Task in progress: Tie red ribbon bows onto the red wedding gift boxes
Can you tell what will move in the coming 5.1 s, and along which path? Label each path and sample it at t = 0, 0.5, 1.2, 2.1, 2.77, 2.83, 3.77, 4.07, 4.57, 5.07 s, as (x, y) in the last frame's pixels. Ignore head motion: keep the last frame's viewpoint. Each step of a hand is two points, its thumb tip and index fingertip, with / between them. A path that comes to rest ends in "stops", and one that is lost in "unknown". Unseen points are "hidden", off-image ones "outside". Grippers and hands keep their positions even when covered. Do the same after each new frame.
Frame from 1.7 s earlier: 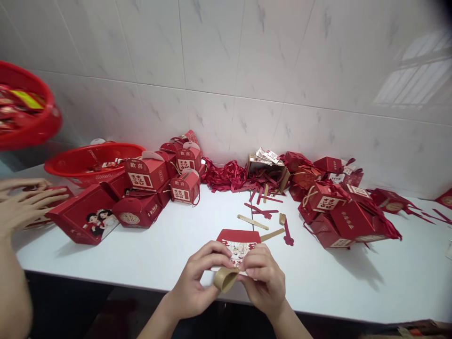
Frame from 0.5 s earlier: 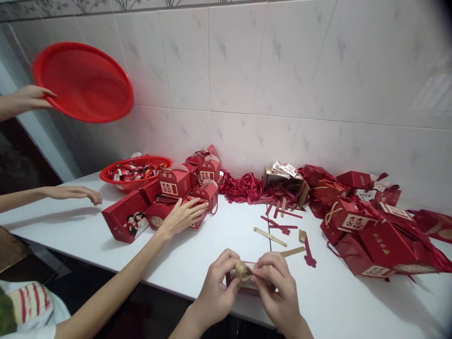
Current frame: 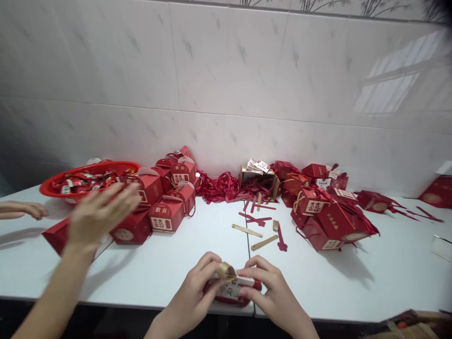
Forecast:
red and white gift box with gold ribbon loop: (233, 287) (313, 144) hidden hidden hidden hidden hidden hidden hidden hidden
square red gift box with rounded flaps: (167, 215) (167, 215) (167, 215) (211, 251) (209, 257) (208, 256) (213, 262) (217, 256) (222, 258) (220, 259)
red satin ribbon: hidden hidden hidden hidden (224, 199) (225, 200) (252, 235) (275, 265) (264, 282) (264, 281)
left hand: (222, 278)/(227, 284) (214, 257)/(208, 240) (166, 233)/(155, 228) (203, 270)/(204, 242) (198, 297)/(208, 255) (197, 297)/(207, 255) (209, 277)/(211, 249) (212, 263)/(219, 244) (222, 254)/(231, 249) (223, 253)/(230, 249)
right hand: (240, 290)/(235, 275) (313, 187)/(325, 176) (257, 269)/(254, 263) (253, 247)/(249, 247) (220, 204)/(222, 200) (219, 203)/(221, 199) unknown

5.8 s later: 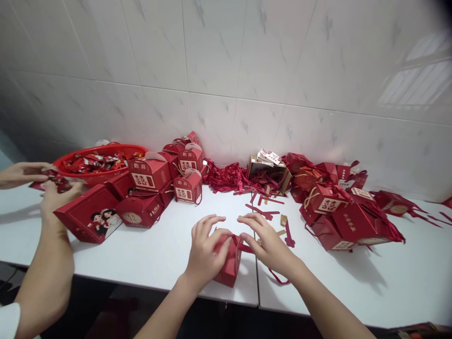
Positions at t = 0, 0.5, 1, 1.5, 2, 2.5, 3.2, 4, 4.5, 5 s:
square red gift box with rounded flaps: (228, 259) (225, 256) (221, 266) (222, 268) (223, 268) (224, 268) (225, 262) (223, 263) (222, 266) (222, 268)
red satin ribbon: (273, 273) (316, 253) (241, 277) (243, 279) (215, 242) (215, 241) (233, 249) (221, 242) stops
left hand: (226, 236)/(232, 236) (207, 246)/(208, 236) (205, 246)/(202, 240) (206, 248)/(202, 241) (208, 251)/(204, 238) (208, 255)/(212, 238) (208, 240)/(212, 242) (207, 239)/(211, 243) (210, 239)/(210, 249) (211, 239)/(210, 251)
right hand: (242, 236)/(234, 227) (380, 251)/(371, 249) (218, 234)/(220, 235) (218, 240)/(221, 239) (216, 243)/(218, 245) (218, 239)/(217, 239) (259, 255)/(254, 252) (221, 239)/(215, 245) (218, 241)/(215, 247) (218, 242)/(214, 244)

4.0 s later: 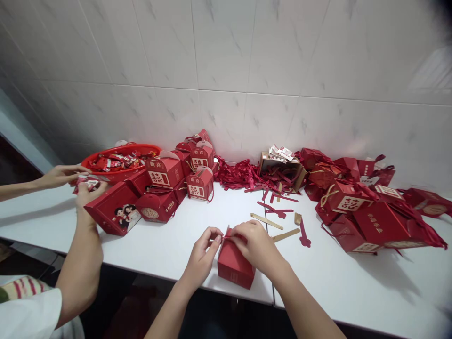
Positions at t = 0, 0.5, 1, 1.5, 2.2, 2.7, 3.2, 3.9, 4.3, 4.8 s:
square red gift box with rounded flaps: (237, 260) (236, 262) (236, 264) (240, 259) (250, 255) (245, 256) stops
red satin ribbon: (234, 239) (233, 240) (232, 239) (210, 245) (236, 244) (245, 247) (241, 248) (247, 243) stops
left hand: (221, 236)/(224, 239) (223, 235)/(223, 245) (224, 236)/(224, 247) (172, 239)/(171, 242) (238, 243)/(233, 248) (233, 240)/(221, 251) (206, 247)/(205, 260) (198, 234)/(196, 230) (205, 237)/(198, 239) (195, 232)/(197, 230)
right hand: (234, 236)/(228, 242) (232, 237)/(229, 244) (231, 239)/(227, 240) (281, 254)/(278, 250) (268, 247)/(263, 236) (269, 249)/(267, 244) (288, 257)/(288, 275) (288, 248)/(289, 248) (292, 246)/(294, 245) (300, 244)/(300, 245)

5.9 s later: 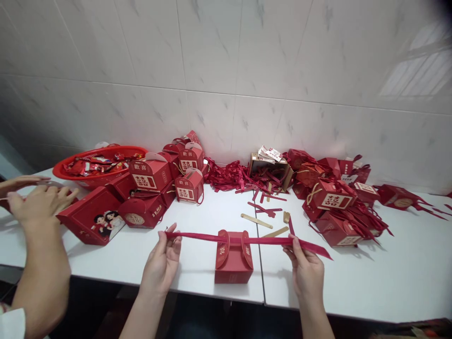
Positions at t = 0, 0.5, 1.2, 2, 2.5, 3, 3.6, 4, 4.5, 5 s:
square red gift box with rounded flaps: (234, 257) (233, 266) (232, 275) (234, 267) (234, 265) (234, 264) (229, 256) (229, 255) (231, 262) (231, 276)
red satin ribbon: (237, 240) (234, 248) (259, 234) (240, 245) (239, 226) (237, 211) (232, 243) (229, 243) (232, 251) (232, 263)
left hand: (166, 233)/(174, 226) (209, 197)/(209, 198) (228, 199)/(231, 196) (232, 201)/(231, 199) (238, 216)/(235, 198) (222, 212)/(223, 193) (193, 246)/(192, 243) (223, 250)/(215, 241) (211, 247)/(209, 244) (228, 258)/(230, 275)
right hand: (292, 240)/(289, 239) (282, 205)/(277, 201) (277, 195)/(266, 193) (265, 193)/(261, 189) (250, 218)/(236, 221) (262, 217)/(251, 212) (280, 237)/(282, 227) (238, 248)/(235, 229) (252, 254)/(256, 259) (243, 257)/(241, 266)

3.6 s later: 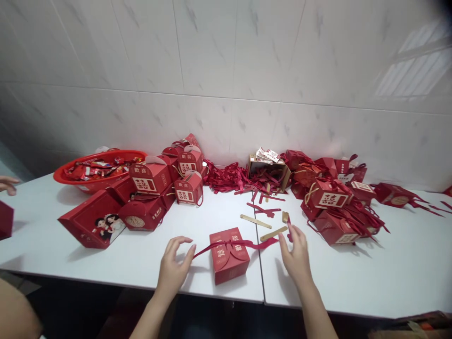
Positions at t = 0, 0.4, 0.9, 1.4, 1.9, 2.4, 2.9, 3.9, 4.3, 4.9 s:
square red gift box with rounded flaps: (229, 255) (229, 255) (231, 262) (231, 276) (234, 276) (235, 260) (232, 262) (227, 266) (228, 271) (288, 200)
red satin ribbon: (232, 243) (229, 244) (231, 252) (232, 264) (233, 252) (235, 248) (232, 250) (232, 256) (230, 263) (297, 196)
left hand: (194, 247)/(192, 244) (223, 250)/(215, 241) (211, 247)/(209, 244) (227, 257)/(230, 273) (224, 258)/(239, 251) (223, 249)/(231, 252) (213, 245)/(214, 251) (208, 244)/(215, 235) (214, 258)/(220, 249) (177, 206)/(157, 195)
right hand: (279, 235)/(280, 226) (238, 247)/(234, 229) (251, 253)/(255, 257) (242, 255)/(240, 264) (233, 257)/(229, 262) (243, 254)/(244, 255) (254, 252)/(254, 241) (243, 291)/(243, 227) (235, 318)/(233, 245) unknown

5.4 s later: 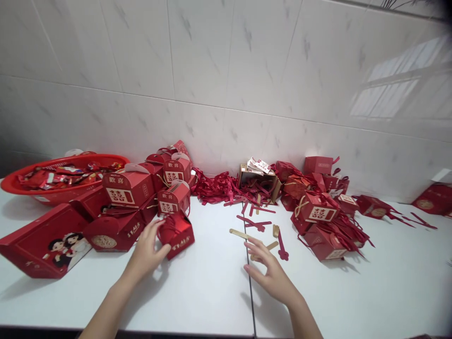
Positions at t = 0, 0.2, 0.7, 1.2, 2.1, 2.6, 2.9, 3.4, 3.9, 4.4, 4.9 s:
shiny red gift box with cord handles: (176, 234) (200, 261) (216, 269) (213, 269) (218, 277) (217, 278) (221, 284) (221, 282) (217, 277) (220, 284) (220, 286)
red satin ribbon: hidden hidden hidden (232, 189) (294, 283) (293, 284) (294, 282) (287, 283) (287, 316) (240, 310) (243, 310)
left hand: (167, 242)/(167, 222) (183, 272)/(196, 243) (182, 325)/(199, 306) (166, 307)/(181, 291) (213, 247)/(215, 252) (219, 227)/(224, 218) (219, 265)/(228, 264) (221, 253)/(229, 255) (213, 258)/(209, 240) (204, 261)/(205, 253) (203, 266)/(208, 258)
right hand: (249, 267)/(245, 244) (235, 273)/(239, 240) (234, 205)/(233, 204) (237, 183)/(233, 184) (288, 245)/(283, 237) (248, 259)/(251, 258) (241, 265)/(244, 264) (233, 261)/(228, 260) outside (217, 262)/(219, 277) (211, 265)/(217, 281)

